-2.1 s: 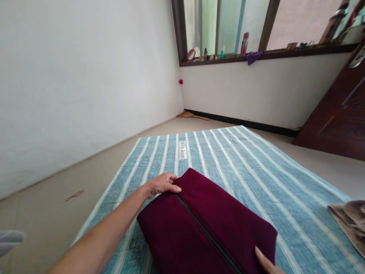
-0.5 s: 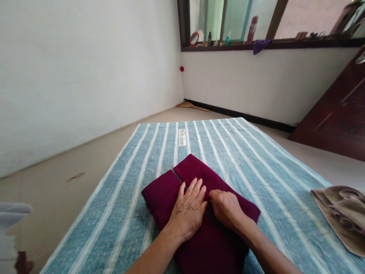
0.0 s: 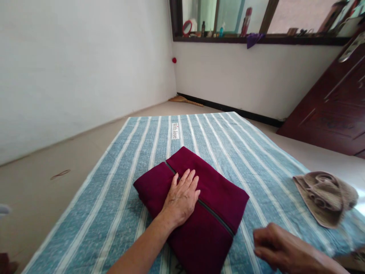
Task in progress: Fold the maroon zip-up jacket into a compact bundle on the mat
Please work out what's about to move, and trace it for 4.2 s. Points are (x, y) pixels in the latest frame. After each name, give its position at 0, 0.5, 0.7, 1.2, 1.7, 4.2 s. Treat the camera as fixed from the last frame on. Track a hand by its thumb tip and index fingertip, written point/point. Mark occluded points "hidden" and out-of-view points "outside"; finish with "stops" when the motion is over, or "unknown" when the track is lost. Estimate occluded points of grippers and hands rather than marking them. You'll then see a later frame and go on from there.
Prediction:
right hand: (260, 252)/(266, 263) (242, 229)/(235, 233) (242, 231)/(238, 238) (242, 230)/(240, 239) (249, 243)/(251, 253) (235, 267)/outside

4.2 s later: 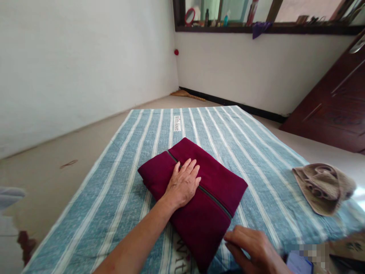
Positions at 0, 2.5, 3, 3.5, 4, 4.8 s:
maroon zip-up jacket: (195, 194) (190, 182) (183, 171) (211, 143) (240, 123) (235, 128)
right hand: (230, 243)/(226, 252) (198, 161)/(196, 160) (199, 160)/(197, 155) (227, 128)/(225, 123) (249, 107)/(248, 102) (241, 119)/(245, 122)

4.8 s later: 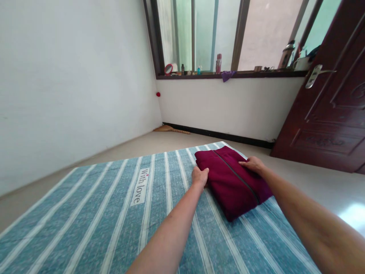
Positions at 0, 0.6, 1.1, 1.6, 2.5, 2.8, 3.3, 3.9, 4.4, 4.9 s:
maroon zip-up jacket: (234, 178) (234, 179) (233, 167) (234, 169) (233, 169) (233, 169) (234, 167) (233, 162) (237, 193) (235, 170)
left hand: (205, 167)/(203, 167) (211, 167)/(209, 167) (210, 158)/(208, 158) (212, 167)/(209, 167) (223, 184)/(223, 188) (223, 182)/(223, 188) (222, 191)/(221, 189) (200, 167)/(212, 166) (208, 176)/(210, 176) (208, 158)/(206, 153)
right hand: (238, 163)/(244, 166) (239, 162)/(239, 162) (240, 151)/(243, 150) (214, 166)/(218, 158) (213, 170)/(220, 161) (205, 172)/(207, 160) (206, 160)/(207, 155) (238, 132)/(227, 126) (245, 171)/(243, 173) (241, 148)/(241, 150)

